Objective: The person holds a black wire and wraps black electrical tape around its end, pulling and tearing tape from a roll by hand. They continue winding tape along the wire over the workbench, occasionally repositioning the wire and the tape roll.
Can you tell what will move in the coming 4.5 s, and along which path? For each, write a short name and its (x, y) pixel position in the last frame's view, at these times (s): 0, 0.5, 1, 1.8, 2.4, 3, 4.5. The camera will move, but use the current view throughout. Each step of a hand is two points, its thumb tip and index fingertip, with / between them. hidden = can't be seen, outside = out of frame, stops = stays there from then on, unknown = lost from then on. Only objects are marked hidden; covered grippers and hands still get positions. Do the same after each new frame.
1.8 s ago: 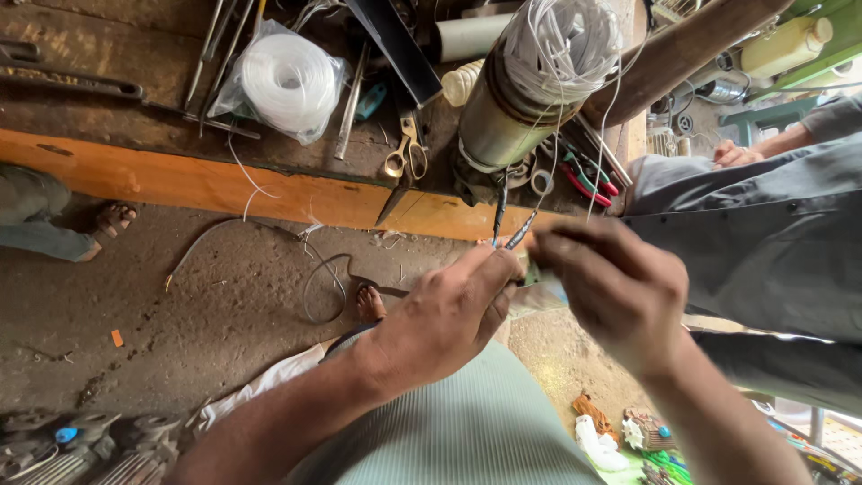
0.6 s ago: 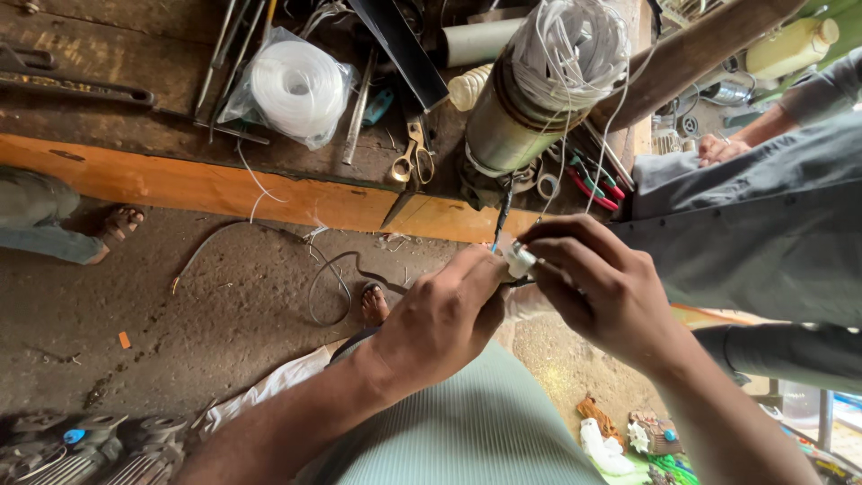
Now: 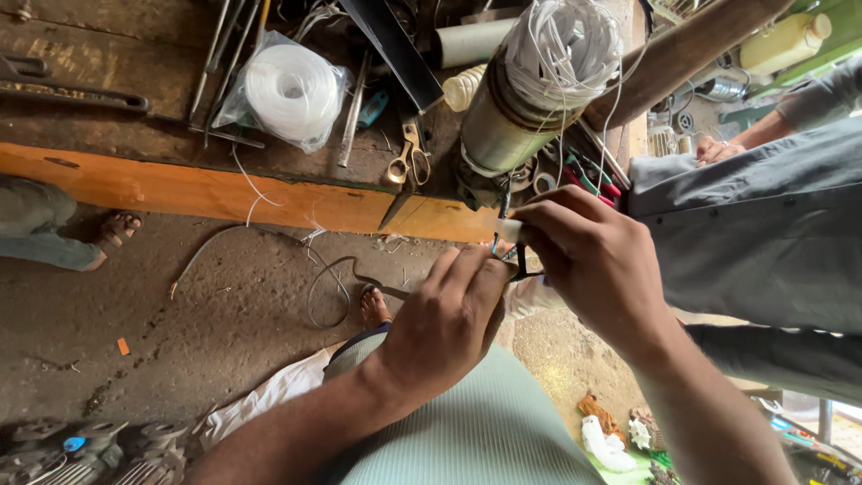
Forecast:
black tape strip with pale backing: (517, 242) (525, 296) (522, 254) (521, 292) (521, 251) (519, 297) (522, 300)
left hand: (501, 290)/(499, 263) (512, 294)/(525, 278) (501, 299)/(498, 271) (513, 294)/(523, 279) (519, 301)/(509, 260) (512, 292)/(524, 280) (514, 290)/(527, 275)
right hand: (521, 231)/(518, 213) (540, 293)/(531, 262) (559, 255)/(540, 231) (531, 293)/(526, 300) (517, 226)/(517, 220) (532, 292)/(534, 300) (534, 288)/(535, 298)

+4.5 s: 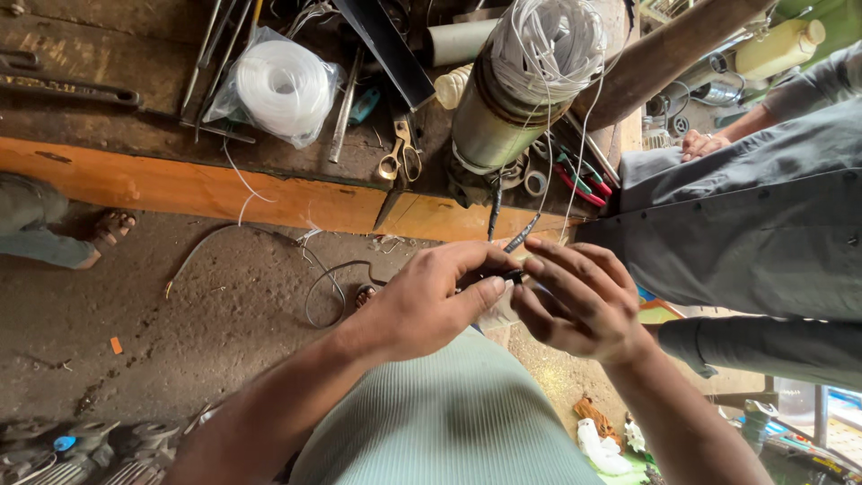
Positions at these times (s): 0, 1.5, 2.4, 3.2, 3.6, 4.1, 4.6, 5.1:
black wire with coloured leads: (509, 276) (498, 260) (486, 267) (479, 266) (481, 269) (480, 261) (484, 249) (484, 258)
black tape strip with pale backing: (509, 295) (500, 238) (497, 275) (488, 287) (496, 277) (491, 276) (485, 231) (496, 265)
left hand: (501, 284)/(514, 269) (485, 279)/(484, 263) (485, 278)/(495, 270) (472, 276)/(477, 266) (476, 279)/(481, 264) (472, 274)/(471, 247) (486, 263)/(471, 244) (487, 272)/(491, 258)
right hand: (522, 283)/(522, 292) (508, 235)/(500, 219) (509, 282)/(509, 264) (506, 309)/(519, 283) (506, 333)/(505, 316) (493, 287)/(489, 293) (500, 219)/(489, 212) (500, 276)/(509, 277)

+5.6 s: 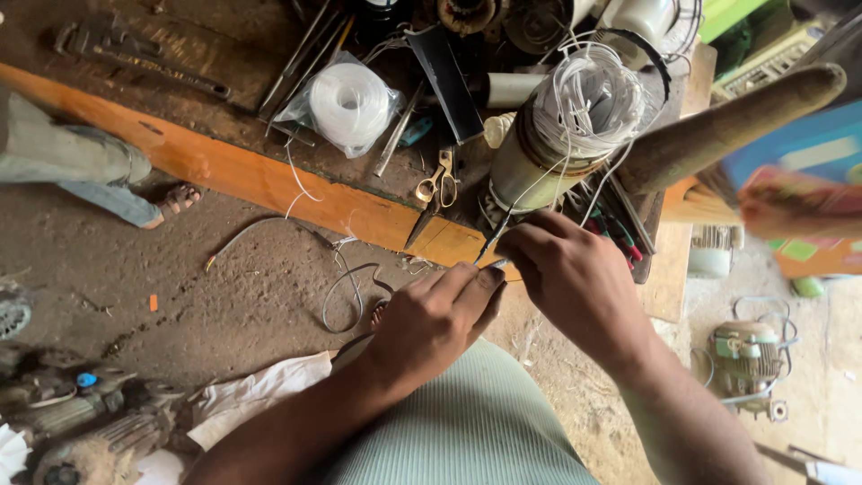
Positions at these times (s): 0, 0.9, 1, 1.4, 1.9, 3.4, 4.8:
black wire with coloured leads: (497, 272) (508, 286) (510, 287) (493, 289) (498, 284) (510, 283) (516, 283)
left hand: (497, 294)/(489, 276) (509, 305)/(504, 275) (509, 307)/(505, 287) (493, 305)/(485, 278) (511, 300)/(498, 290) (510, 300)/(508, 285) (512, 307)/(506, 270)
right hand: (511, 254)/(506, 247) (520, 238)/(523, 233) (522, 247)/(516, 238) (513, 286)/(513, 269) (547, 277)/(525, 259) (550, 270)/(543, 279) (527, 257)/(524, 256)

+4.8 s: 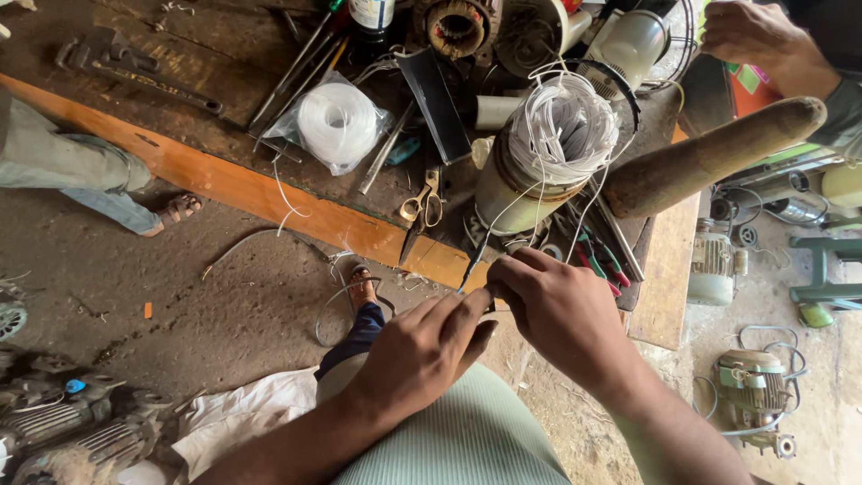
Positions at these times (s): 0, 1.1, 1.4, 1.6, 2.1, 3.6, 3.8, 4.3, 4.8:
black electrical tape roll: (552, 252) (552, 252) (552, 252) (552, 252) (552, 252) (499, 358) (523, 344) (557, 250) (584, 244)
black wire with coloured leads: (489, 307) (489, 302) (479, 311) (479, 319) (478, 315) (459, 306) (444, 300) (445, 292) (416, 265)
left hand: (485, 332)/(479, 294) (487, 329)/(486, 303) (488, 326)/(482, 315) (482, 326)/(485, 312) (490, 320)/(475, 326) (476, 345)/(469, 332) (466, 338)/(444, 302) (451, 311)/(448, 284) (417, 257)/(416, 238)
right hand: (501, 281)/(499, 280) (500, 280)/(502, 275) (537, 319)/(539, 304) (490, 334)/(491, 318) (491, 336)/(490, 342) (501, 389)/(501, 375) (520, 373)/(509, 364) (578, 305)/(554, 278) (592, 303)/(580, 267)

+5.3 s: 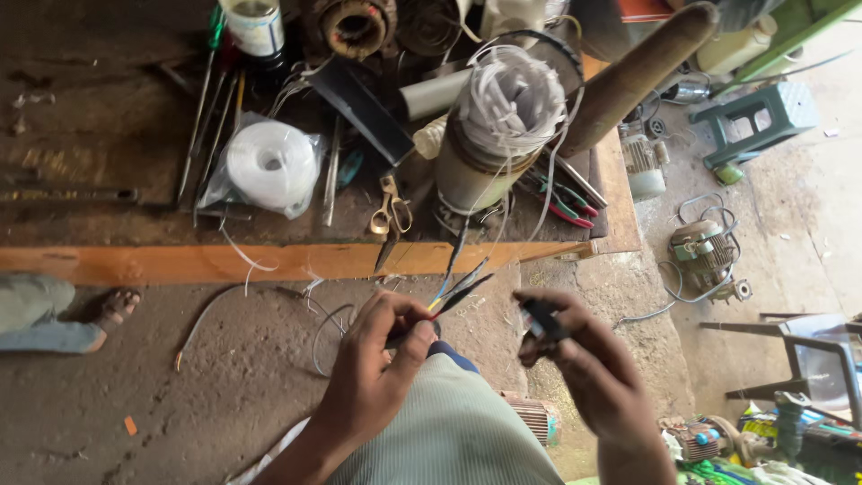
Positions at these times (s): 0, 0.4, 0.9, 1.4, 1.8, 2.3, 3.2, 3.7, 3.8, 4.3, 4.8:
black electrical tape roll: (541, 321) (481, 318) (475, 326) (475, 330) (456, 286) (449, 306) (468, 330) (426, 273) (428, 273) (454, 282) (447, 283)
black wire with coloured leads: (438, 309) (455, 313) (464, 316) (460, 324) (458, 310) (439, 318) (452, 307) (445, 294) (450, 294) (453, 297) (439, 306)
left hand: (425, 328)/(424, 318) (447, 328)/(438, 314) (459, 331)/(460, 310) (470, 358)/(460, 322) (456, 324)/(444, 307) (457, 337)/(448, 313) (447, 311)/(436, 305) (436, 299)/(430, 300) stops
right hand: (565, 347)/(539, 336) (490, 344)/(484, 335) (492, 355)/(488, 336) (491, 371)/(488, 320) (493, 316)/(496, 287) (496, 328)/(497, 277) (486, 339)/(495, 335) (474, 324)/(491, 306) (473, 327)/(489, 312) (465, 320)/(470, 307) (467, 326)/(478, 304)

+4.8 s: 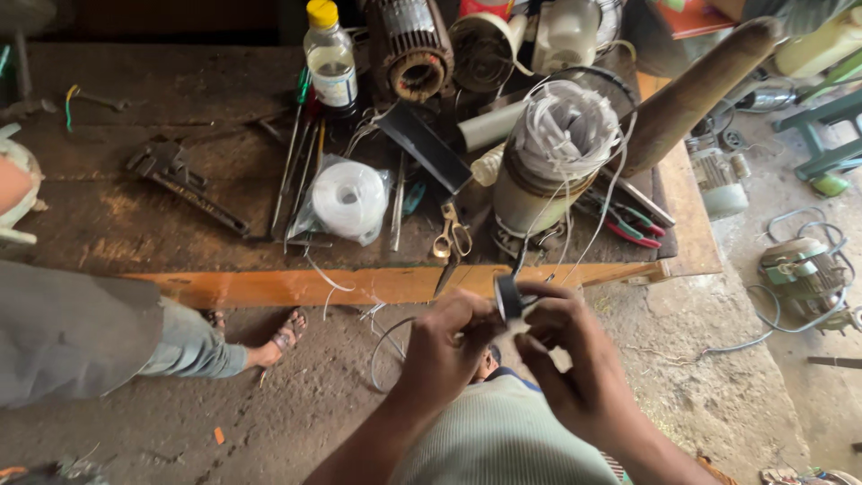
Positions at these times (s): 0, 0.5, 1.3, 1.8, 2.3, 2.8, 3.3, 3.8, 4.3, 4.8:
black electrical tape roll: (509, 299) (513, 300) (496, 285) (514, 287) (523, 309) (507, 275) (506, 269) (532, 292) (508, 268) (501, 260)
black wire with coloured leads: (501, 323) (505, 318) (506, 306) (496, 317) (500, 292) (516, 296) (504, 291) (502, 278) (516, 286) (513, 286)
left hand: (500, 321)/(489, 316) (496, 317)/(486, 320) (498, 306)/(501, 296) (512, 332)/(500, 315) (500, 300)/(482, 293) (513, 289)/(494, 306) (506, 309)/(498, 301) (509, 290)/(491, 292) (508, 279)/(496, 291) (511, 291)/(492, 299)
right hand: (529, 343)/(539, 322) (530, 328)/(541, 321) (524, 323)/(531, 309) (547, 318)/(552, 293) (538, 319)/(554, 307) (534, 303)/(545, 290) (573, 283)/(571, 267) (559, 284)/(561, 270) (537, 293)/(531, 264) (559, 262)/(552, 246)

